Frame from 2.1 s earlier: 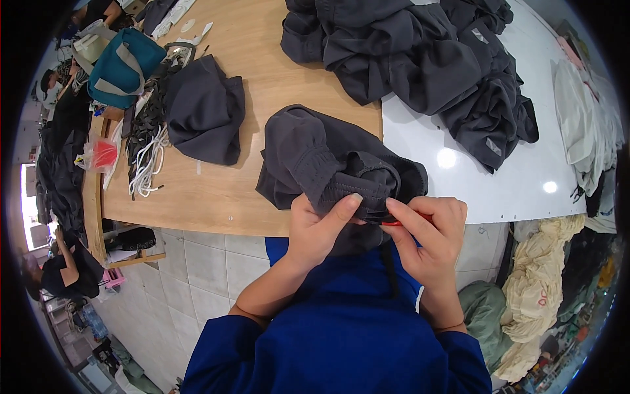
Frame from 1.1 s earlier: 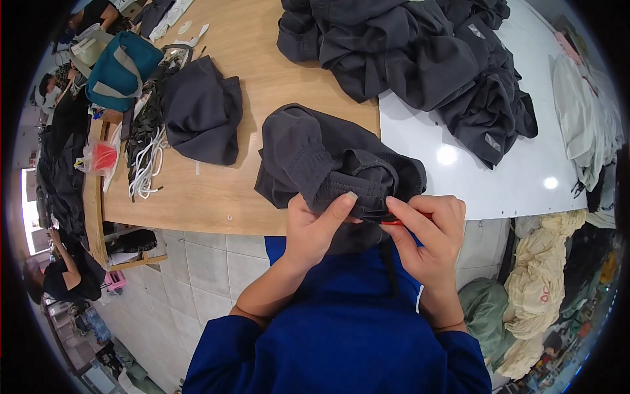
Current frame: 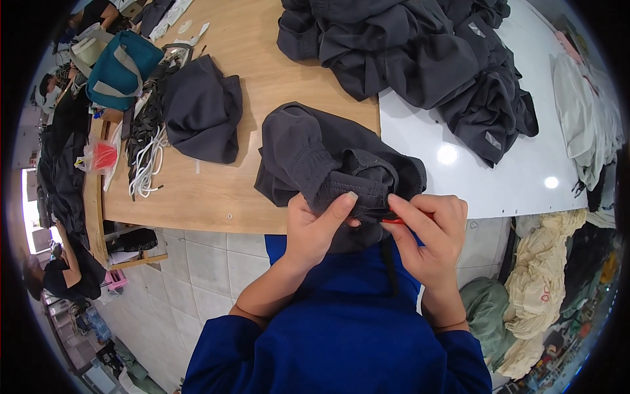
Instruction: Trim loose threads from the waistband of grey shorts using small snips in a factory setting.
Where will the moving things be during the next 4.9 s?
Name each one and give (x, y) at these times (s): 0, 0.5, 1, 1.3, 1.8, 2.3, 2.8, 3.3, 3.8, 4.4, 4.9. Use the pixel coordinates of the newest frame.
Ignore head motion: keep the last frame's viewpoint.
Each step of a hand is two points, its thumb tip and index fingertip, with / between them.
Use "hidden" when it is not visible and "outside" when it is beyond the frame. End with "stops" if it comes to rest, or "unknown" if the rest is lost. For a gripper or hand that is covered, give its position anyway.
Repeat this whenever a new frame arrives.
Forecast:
red-handled thread snips: (393, 218) (396, 216) (399, 217) (398, 215) (398, 215) (406, 209) (395, 213) (393, 212) (391, 212) (402, 212) (390, 263)
right hand: (391, 222)/(396, 199) (391, 223)/(398, 197) (393, 221)/(402, 195) (391, 219)/(400, 193) (391, 220)/(399, 194) (394, 217)/(405, 187) (387, 220)/(393, 194) (388, 219)/(392, 196) (390, 218)/(397, 197) (389, 220)/(396, 195) (368, 299)/(372, 212)

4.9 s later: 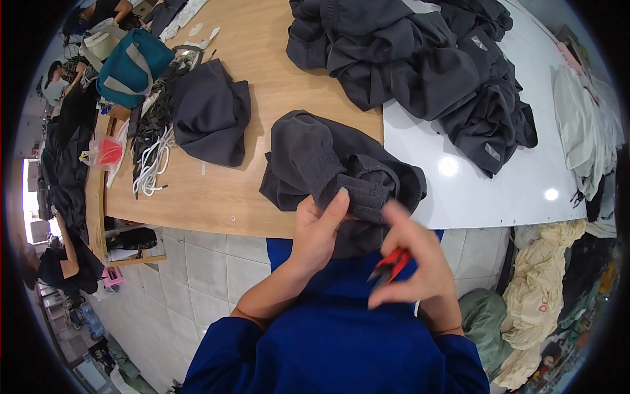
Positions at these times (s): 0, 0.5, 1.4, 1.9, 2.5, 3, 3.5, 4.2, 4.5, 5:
red-handled thread snips: (391, 266) (381, 254) (392, 209) (394, 208) (391, 211) (367, 258) (379, 260) (405, 213) (424, 219) (460, 206)
left hand: (341, 193)/(358, 188) (337, 188)/(358, 182) (354, 201)/(360, 192) (357, 203)/(364, 194) unknown
right hand: (369, 301)/(375, 216) (365, 256)/(373, 192) (386, 220)/(395, 191) (385, 219)/(397, 189) (386, 220)/(395, 195) (354, 276)/(361, 230) (356, 255)/(386, 249) (393, 217)/(396, 208) (412, 231)/(396, 229) (436, 180)/(447, 158)

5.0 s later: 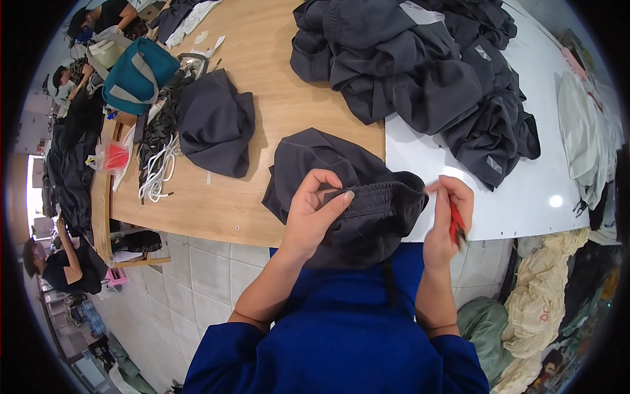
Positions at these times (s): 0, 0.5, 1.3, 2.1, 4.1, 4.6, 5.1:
red-handled thread snips: (457, 223) (403, 225) (403, 230) (424, 215) (388, 244) stops
left hand: (349, 199)/(341, 187) (350, 199)/(344, 176) (352, 204)/(344, 182) (357, 211)/(361, 197) (356, 205)/(357, 197) (356, 206)/(354, 193) (355, 207)/(352, 191)
right hand: (433, 196)/(444, 175) (385, 230)/(400, 210) (393, 233)/(403, 218) (421, 214)/(423, 194) (383, 249)/(391, 230) stops

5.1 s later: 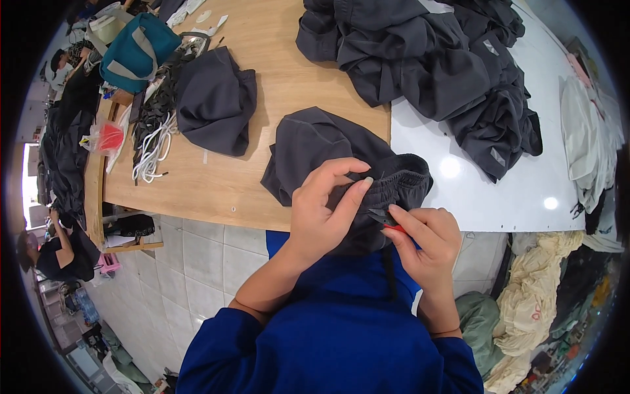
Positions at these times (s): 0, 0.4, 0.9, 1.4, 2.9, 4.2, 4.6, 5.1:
red-handled thread snips: (394, 225) (390, 222) (398, 221) (403, 222) (403, 221) (482, 177) (412, 233) (423, 229)
left hand: (363, 186)/(361, 169) (363, 185)/(360, 169) (364, 188)/(362, 171) (369, 190)/(370, 174) (366, 193)/(363, 174) (366, 194)/(374, 178) (365, 187)/(371, 170) (363, 195)/(370, 175)
right hand: (388, 231)/(396, 211) (389, 229)/(395, 213) (391, 226)/(398, 209) (395, 227)/(402, 208) (394, 227)/(400, 207) (467, 167)/(457, 170) (387, 227)/(386, 215) (401, 235)/(411, 193)

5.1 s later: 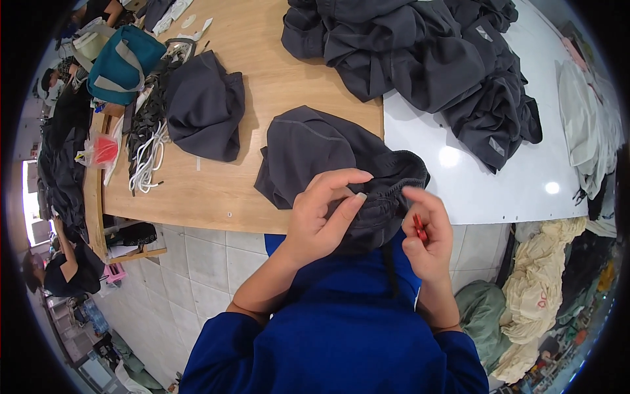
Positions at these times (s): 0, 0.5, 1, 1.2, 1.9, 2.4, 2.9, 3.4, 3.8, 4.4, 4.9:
red-handled thread snips: (419, 229) (408, 219) (406, 221) (404, 221) (392, 231) (393, 223) (393, 223) (389, 220) (389, 220) (461, 187) (393, 235)
left hand: (355, 198)/(361, 177) (355, 196)/(361, 175) (360, 208)/(367, 184) (362, 209)/(369, 185) (357, 205)/(364, 182) (360, 205)/(365, 184) (357, 200)/(361, 175) (356, 200)/(361, 175) (355, 201)/(359, 175) (359, 218)/(366, 174) (350, 201)/(350, 158)
right hand: (397, 236)/(405, 191) (394, 228)/(401, 202) (393, 228)/(402, 202) (390, 228)/(398, 201) (390, 240)/(394, 217) (387, 234)/(396, 210) (385, 235)/(396, 210) (381, 233)/(392, 209) (383, 231)/(392, 208) (436, 177)/(431, 179) (387, 242)/(389, 217)

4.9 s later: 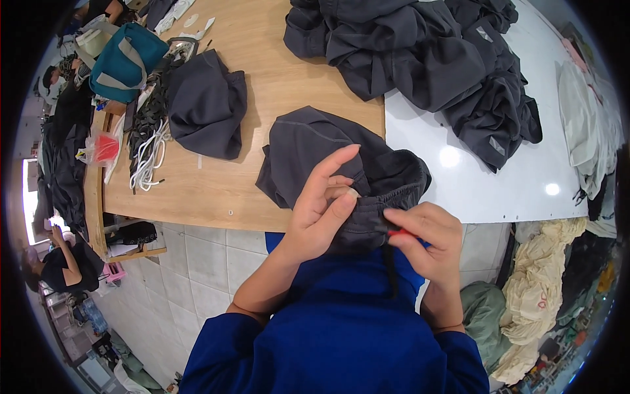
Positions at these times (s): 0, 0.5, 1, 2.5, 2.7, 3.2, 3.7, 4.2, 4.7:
red-handled thread snips: (396, 231) (397, 216) (397, 216) (397, 275) (424, 226) (441, 180) (437, 185) (453, 187) (416, 188)
left hand: (353, 198)/(353, 155) (356, 200)/(352, 151) (355, 198)/(351, 150) (337, 173)/(331, 135) (312, 152)/(311, 130) (148, 187)/(168, 171) (162, 222)/(172, 210) (173, 212)/(183, 194) (190, 168)/(200, 149)
right hand: (389, 239)/(391, 213) (391, 225)/(396, 202) (390, 223)/(395, 200) (370, 266)/(394, 255) (392, 218)/(405, 219) (429, 170)/(421, 167) (424, 175)/(419, 173) (446, 172)/(432, 168) (409, 181)/(403, 175)

